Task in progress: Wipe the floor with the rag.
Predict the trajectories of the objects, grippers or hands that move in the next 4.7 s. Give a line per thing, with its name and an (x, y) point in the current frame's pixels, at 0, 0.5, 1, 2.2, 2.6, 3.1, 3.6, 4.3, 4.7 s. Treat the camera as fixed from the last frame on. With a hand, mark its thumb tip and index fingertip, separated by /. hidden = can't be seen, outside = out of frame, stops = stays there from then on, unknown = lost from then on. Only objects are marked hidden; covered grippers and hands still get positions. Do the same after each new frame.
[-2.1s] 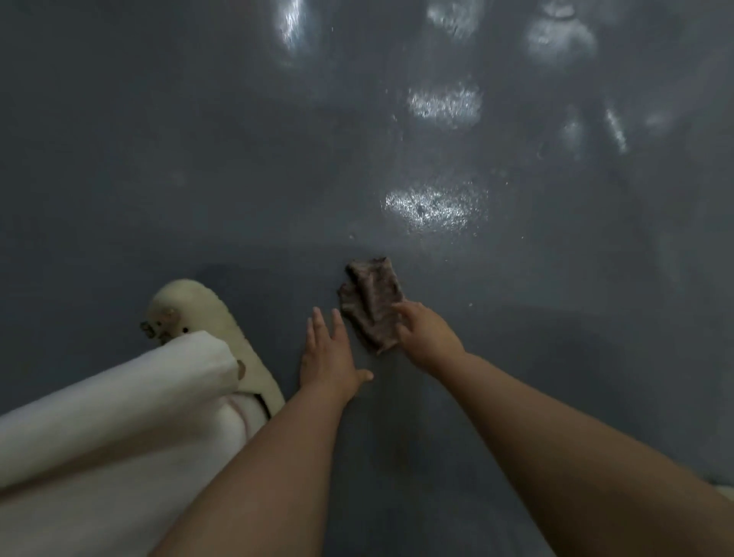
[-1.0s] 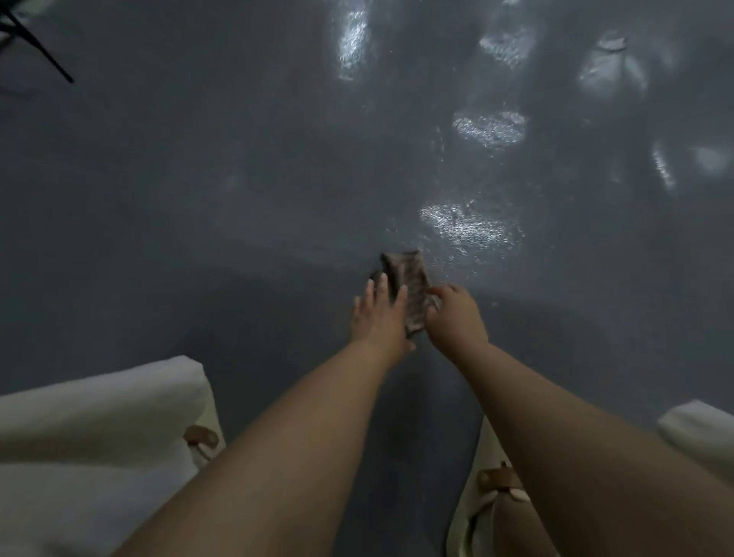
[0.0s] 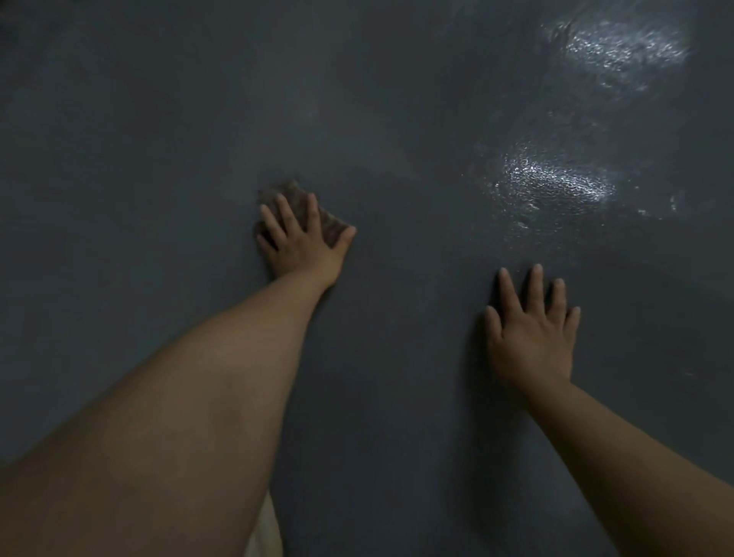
brown rag: (300, 223) (406, 257) (329, 307) (456, 389) (464, 325) (727, 401) (522, 454) outside outside
left hand: (350, 228)/(305, 196) (436, 286)/(432, 237) (382, 304)/(349, 278) (447, 373)/(465, 354) (424, 384)/(433, 335) (480, 493)/(498, 390) (478, 462)/(484, 374) outside/(610, 483) outside/(609, 480)
right hand: (488, 304)/(505, 264) (490, 308)/(506, 266) (493, 307)/(507, 265) (472, 409)/(478, 383) (433, 352)/(444, 302) (681, 409)/outside (469, 492)/(479, 447) outside outside

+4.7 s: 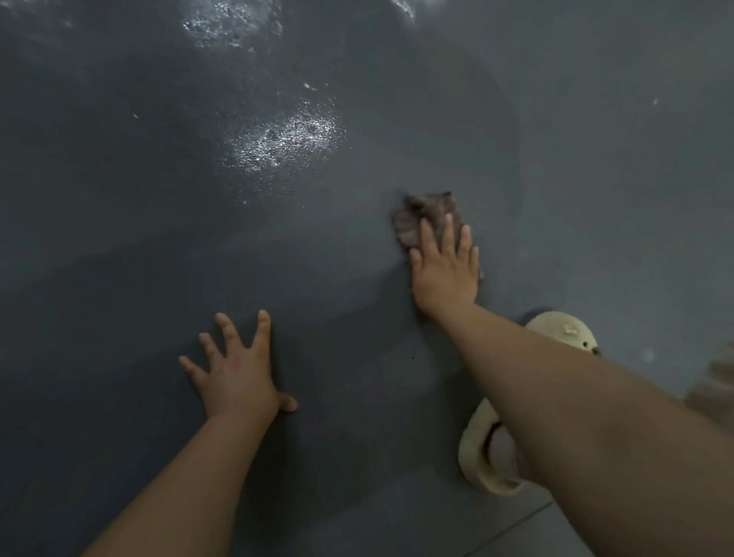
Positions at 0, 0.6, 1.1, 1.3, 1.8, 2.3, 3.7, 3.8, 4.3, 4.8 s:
brown rag: (434, 233) (366, 373) (323, 282) (206, 405) (198, 312) (32, 509) (147, 416) (232, 376) (152, 480) (392, 371)
left hand: (297, 396)/(256, 303) (292, 391)/(251, 307) (148, 493)/(60, 418) (146, 489)/(60, 412) (129, 481)/(48, 430) outside outside/(11, 525) outside/(64, 508) (114, 530)/(86, 496) (264, 492)/(251, 434)
right hand: (415, 249)/(428, 218) (314, 402)/(342, 368) (290, 303)/(302, 262) (180, 466)/(182, 416) (176, 342)/(179, 299) (57, 545)/(55, 515) (128, 471)/(154, 413) (211, 413)/(230, 363) outside/(155, 506) (365, 407)/(379, 362)

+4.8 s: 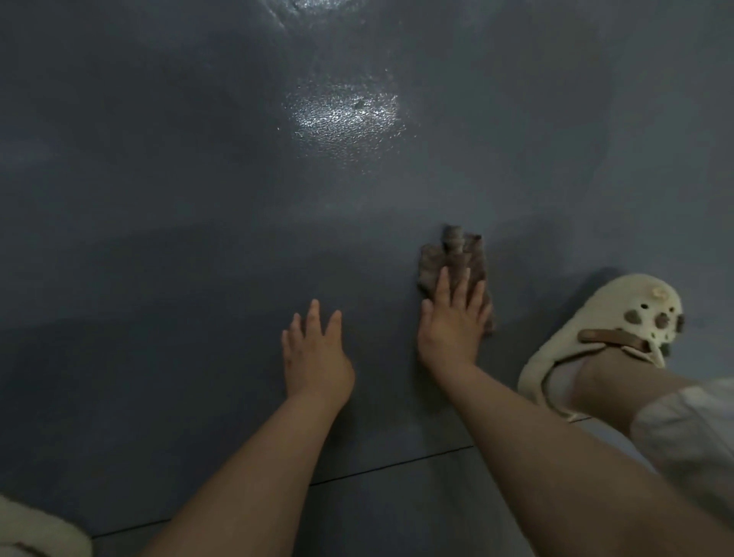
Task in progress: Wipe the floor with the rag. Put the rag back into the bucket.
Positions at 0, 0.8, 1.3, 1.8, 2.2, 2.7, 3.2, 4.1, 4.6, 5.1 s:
brown rag: (455, 278) (516, 199) (573, 199) outside outside outside hidden hidden hidden outside
left hand: (335, 342)/(330, 297) (436, 317)/(414, 273) (549, 248)/(502, 181) outside outside outside unknown
right hand: (425, 303)/(443, 270) (507, 222)/(509, 188) (592, 190)/(568, 165) outside outside outside unknown

